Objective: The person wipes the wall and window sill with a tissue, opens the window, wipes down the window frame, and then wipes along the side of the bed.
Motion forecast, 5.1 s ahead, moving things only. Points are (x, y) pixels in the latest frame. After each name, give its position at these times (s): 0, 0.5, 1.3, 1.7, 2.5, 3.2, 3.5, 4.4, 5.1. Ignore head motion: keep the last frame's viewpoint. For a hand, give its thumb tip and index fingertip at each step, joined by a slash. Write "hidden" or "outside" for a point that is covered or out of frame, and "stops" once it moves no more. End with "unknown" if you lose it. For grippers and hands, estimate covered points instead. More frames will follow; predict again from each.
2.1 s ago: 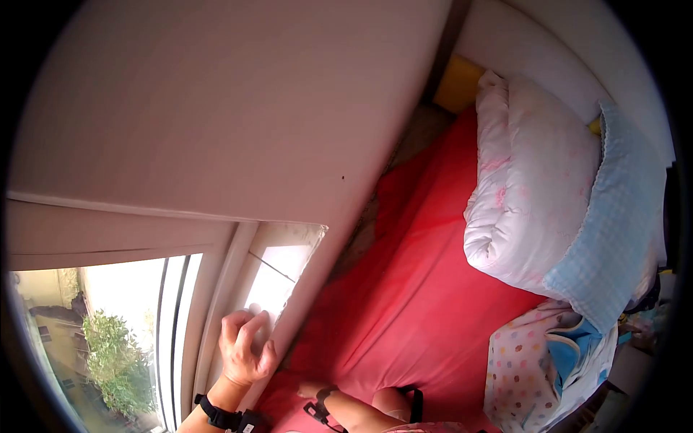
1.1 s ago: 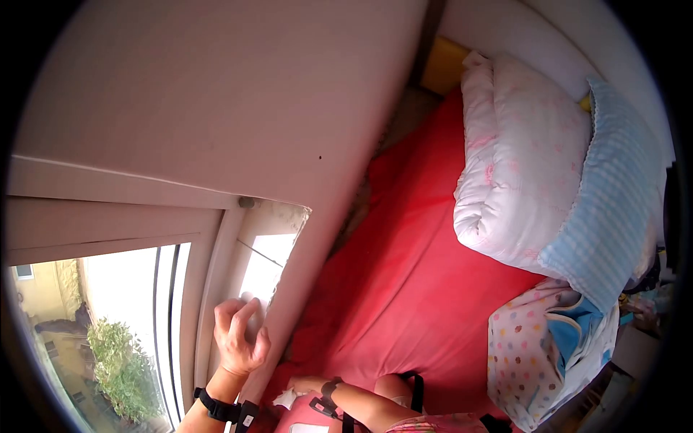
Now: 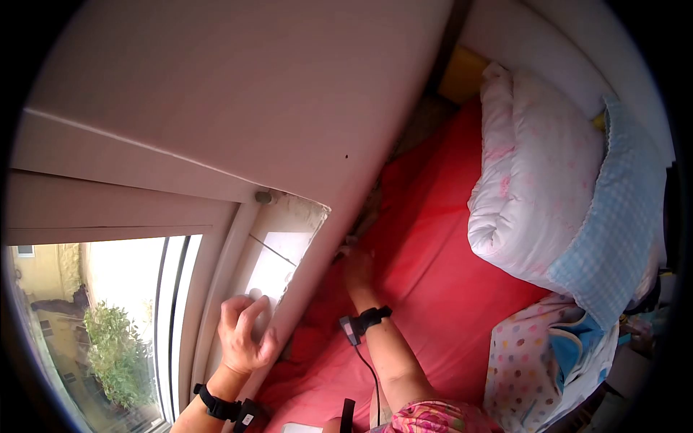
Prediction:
crumpled white tissue: (344, 250) (287, 405) (277, 407) (372, 213) (297, 372) (431, 195) (442, 152) (438, 268) (437, 270)
right hand: (346, 254)/(345, 250) (295, 368)/(294, 369) (289, 379)/(290, 380) (374, 220)/(370, 215) (299, 356)/(293, 357) (444, 210)/(442, 189) (443, 166)/(443, 151) (444, 283)/(453, 266) (444, 283)/(453, 267)

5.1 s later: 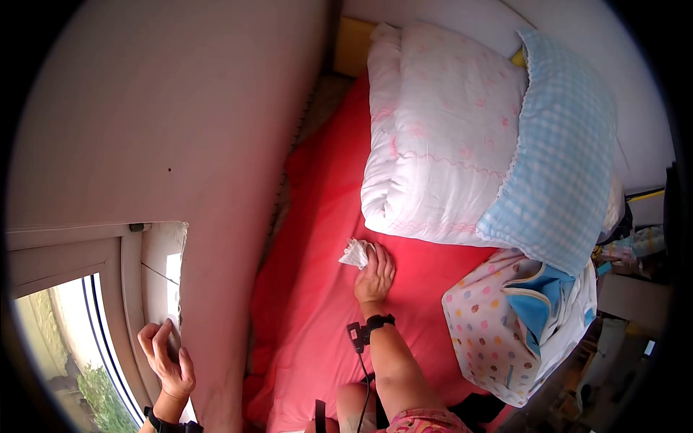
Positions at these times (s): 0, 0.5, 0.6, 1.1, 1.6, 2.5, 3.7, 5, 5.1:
crumpled white tissue: (355, 253) (354, 253) (354, 253) (354, 252) (355, 251) (272, 407) hidden (326, 355) (326, 353)
left hand: (181, 350)/(165, 325) (181, 351)/(163, 324) (181, 351)/(162, 324) (183, 425)/(172, 419) (202, 431)/(193, 432) (205, 432)/(193, 432) (201, 430)/(193, 432) outside outside

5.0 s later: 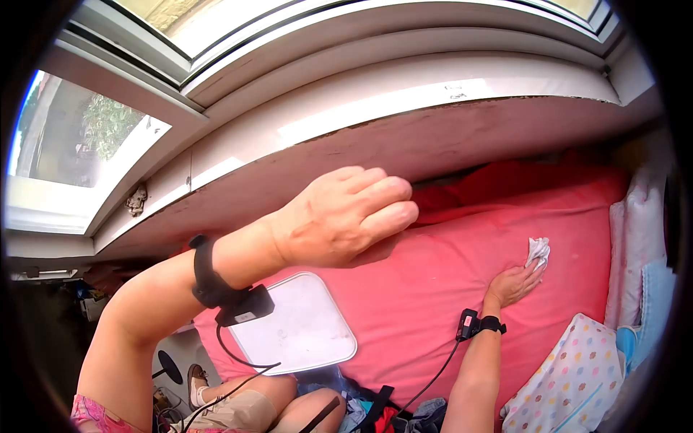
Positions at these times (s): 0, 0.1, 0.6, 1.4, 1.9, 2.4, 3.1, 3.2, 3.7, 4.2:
crumpled white tissue: (538, 252) (538, 252) (451, 257) (387, 340) (497, 290) (445, 185) (433, 185) (457, 187) (308, 238) (383, 215)
left hand: (382, 229)/(396, 216) (310, 265)/(317, 254) (244, 259)/(243, 259) (253, 263)/(255, 257) stops
right hand: (523, 267)/(539, 259) (523, 267)/(538, 259) (438, 266)/(447, 259) (373, 334)/(381, 336) (482, 288)/(490, 287) (452, 211)/(456, 200) (437, 198)/(440, 188) (454, 202)/(456, 198) (325, 240)/(324, 236) (374, 212)/(377, 216)

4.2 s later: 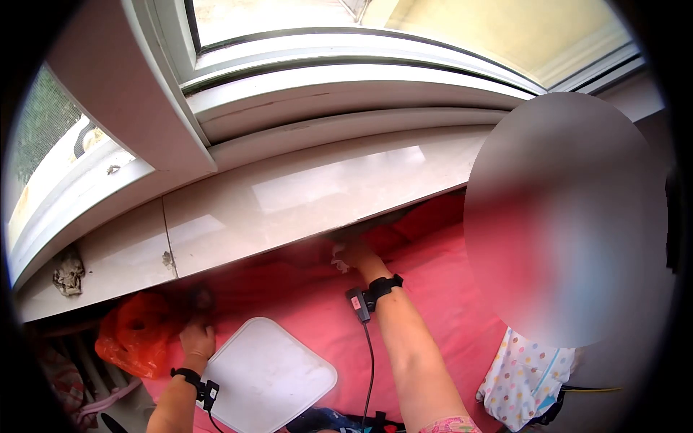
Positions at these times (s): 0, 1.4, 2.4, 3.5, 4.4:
crumpled white tissue: (340, 258) (424, 223) (399, 234) (273, 288) (241, 292)
right hand: (331, 256)/(332, 259) (415, 229)/(426, 221) (392, 238)/(397, 232) (283, 294)/(280, 283) (268, 298)/(261, 292)

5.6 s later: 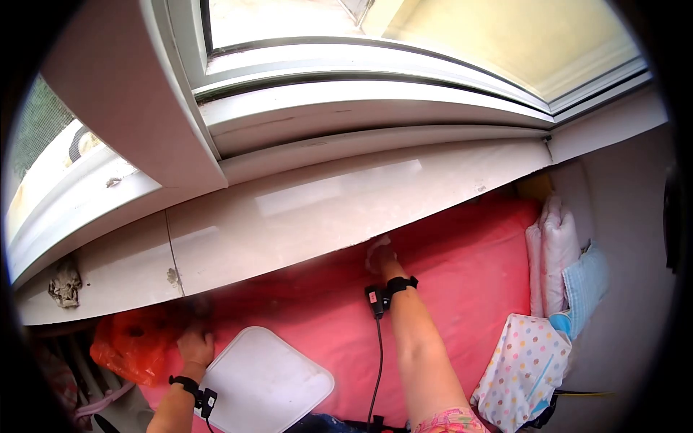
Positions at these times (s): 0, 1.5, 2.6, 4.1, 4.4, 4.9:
crumpled white tissue: (377, 252) (386, 245) (398, 250) (333, 284) (263, 299) (382, 248)
right hand: (375, 259)/(377, 240) (381, 247)/(386, 244) (387, 259)/(389, 251) (330, 287)/(337, 288) (279, 305)/(270, 303) (368, 264)/(380, 248)

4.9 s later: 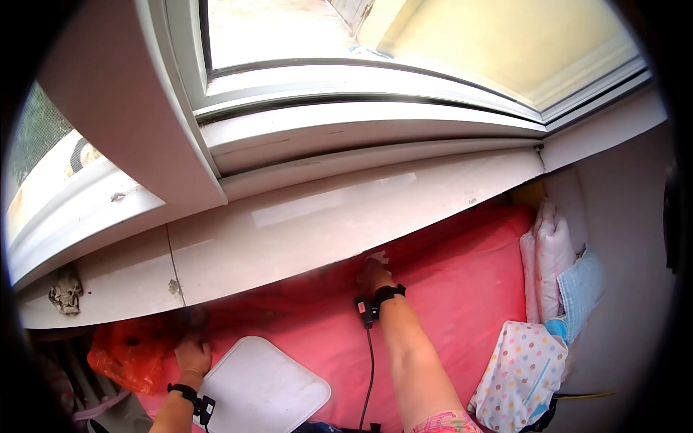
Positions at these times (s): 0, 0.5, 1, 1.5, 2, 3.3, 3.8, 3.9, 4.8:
crumpled white tissue: (377, 259) (293, 313) (345, 300) (346, 300) (343, 301) (430, 273) (307, 325) (395, 300) (402, 337)
left hand: (204, 345)/(199, 336) (205, 345)/(201, 336) (201, 344)/(196, 335) (197, 342)/(193, 336) (200, 340)/(197, 334) (199, 336)/(195, 330) (198, 334)/(194, 328) (196, 333)/(193, 325) (190, 329)/(187, 324)
right hand: (363, 275)/(375, 259) (318, 320)/(308, 304) (356, 324)/(356, 303) (356, 322)/(356, 302) (351, 323)/(353, 305) (441, 291)/(442, 274) (338, 330)/(331, 319) (408, 322)/(411, 308) (429, 341)/(428, 328)

